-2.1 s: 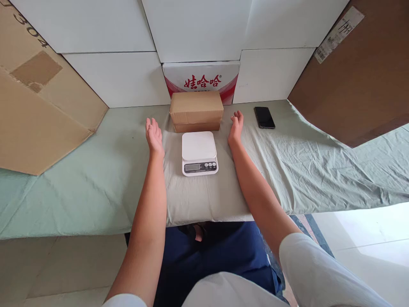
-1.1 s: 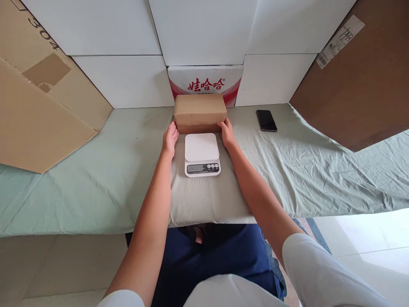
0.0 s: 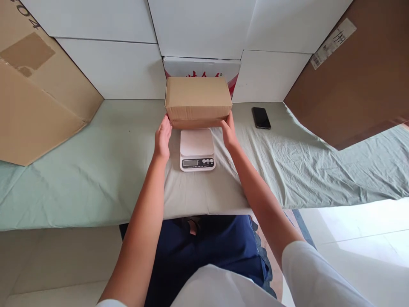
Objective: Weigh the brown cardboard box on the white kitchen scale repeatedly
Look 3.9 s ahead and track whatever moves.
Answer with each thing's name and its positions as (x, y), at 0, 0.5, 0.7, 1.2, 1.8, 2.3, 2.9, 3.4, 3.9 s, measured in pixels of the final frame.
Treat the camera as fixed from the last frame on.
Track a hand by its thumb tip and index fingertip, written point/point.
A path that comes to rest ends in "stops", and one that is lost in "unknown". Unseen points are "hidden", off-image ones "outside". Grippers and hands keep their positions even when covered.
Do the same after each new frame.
small brown cardboard box: (198, 102) (201, 127) stops
left hand: (164, 122)/(170, 113) (162, 161)/(167, 143) (164, 160)/(168, 142) (164, 159)/(167, 141) (147, 159)/(150, 139) (145, 159)/(148, 140) (146, 158)/(149, 139) (151, 157)/(156, 140) (152, 158)/(156, 140)
right hand: (219, 119)/(219, 108) (221, 151)/(226, 132) (222, 150)/(225, 131) (220, 149)/(224, 131) (249, 139)/(255, 124) (246, 141)/(252, 126) (245, 141)/(250, 127) (243, 141)/(247, 128) (243, 139)/(245, 127)

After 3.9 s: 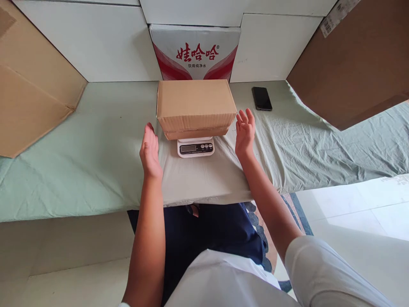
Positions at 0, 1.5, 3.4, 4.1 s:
small brown cardboard box: (196, 110) (196, 108) (192, 84) (192, 86)
left hand: (147, 143)/(150, 124) (169, 144)/(160, 120) (156, 99)/(145, 87) (160, 94)/(167, 92)
right hand: (244, 121)/(245, 109) (224, 122)/(222, 113) unknown

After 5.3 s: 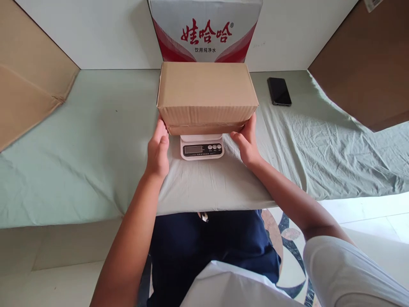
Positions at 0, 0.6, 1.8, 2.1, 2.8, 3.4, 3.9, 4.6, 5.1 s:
small brown cardboard box: (206, 99) (205, 101) (204, 102) (204, 102) (204, 102) (203, 101) (199, 63) (195, 76) (195, 77)
left hand: (166, 136)/(170, 111) (166, 141)/(169, 113) (131, 137)/(131, 110) (131, 137)/(132, 110) (138, 138)/(145, 110) (161, 142)/(163, 114) (153, 87)/(156, 76) (159, 84)/(166, 81) (124, 83)/(136, 81)
right hand: (233, 134)/(239, 106) (233, 132)/(239, 104) (272, 113)/(280, 92) (267, 116)/(272, 96) (250, 120)/(258, 97) (245, 123)/(239, 102) (246, 84)/(238, 62) (229, 83)/(223, 76) (253, 80)/(249, 76)

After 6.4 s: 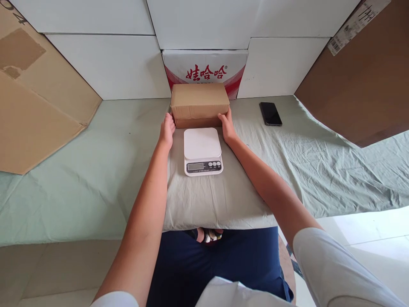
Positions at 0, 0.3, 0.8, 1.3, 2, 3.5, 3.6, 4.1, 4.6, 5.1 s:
small brown cardboard box: (200, 105) (198, 104) (203, 123) (203, 129) stops
left hand: (166, 112)/(177, 110) (166, 114)/(177, 111) (164, 156)/(175, 136) (165, 161)/(176, 140) (165, 162)/(176, 141) (161, 160)/(165, 136) (159, 159)/(164, 136) (154, 158)/(160, 137) stops
right hand: (219, 114)/(221, 104) (218, 113)/(221, 101) (231, 144)/(235, 122) (230, 149)/(235, 127) (232, 146)/(232, 132) (244, 142)/(249, 126) (245, 142)/(250, 126) (253, 137)/(253, 126) (254, 136)/(253, 127) (250, 138)/(250, 129)

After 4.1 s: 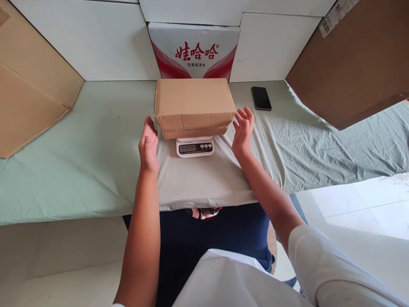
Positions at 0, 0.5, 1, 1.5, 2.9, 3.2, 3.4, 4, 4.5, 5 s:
small brown cardboard box: (194, 108) (194, 108) (194, 108) (194, 108) (192, 86) stops
left hand: (146, 137)/(150, 117) (143, 135)/(149, 117) (144, 136)/(148, 115) (144, 137)/(148, 115) (157, 89)/(165, 94) (158, 93)/(166, 94) (142, 91)/(147, 86) (154, 93)/(166, 90) (154, 94)/(164, 92) (152, 114)/(157, 99)
right hand: (243, 117)/(243, 107) (243, 117)/(244, 108) (240, 119)/(241, 111) (239, 118)/(239, 111) (214, 95)/(213, 86) (213, 99)/(213, 91) (228, 97)/(235, 85) (221, 90)/(212, 86) (216, 91)/(209, 86) (223, 105)/(218, 89)

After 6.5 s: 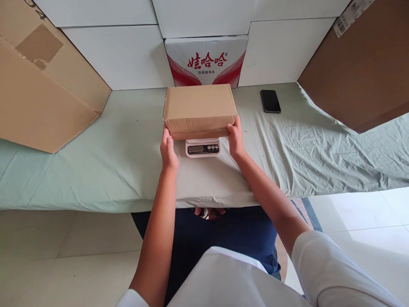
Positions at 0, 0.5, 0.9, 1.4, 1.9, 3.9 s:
small brown cardboard box: (201, 112) (201, 112) (201, 112) (201, 112) (202, 112) (200, 94)
left hand: (167, 137)/(169, 120) (171, 136)/(169, 120) (157, 136)/(152, 120) (162, 135)/(158, 120) (169, 135)/(168, 119) (152, 101)/(155, 96)
right hand: (228, 125)/(225, 113) (228, 124)/(227, 111) (239, 119)/(244, 107) (235, 120)/(238, 110) (233, 122)/(232, 110) (240, 94)/(244, 90)

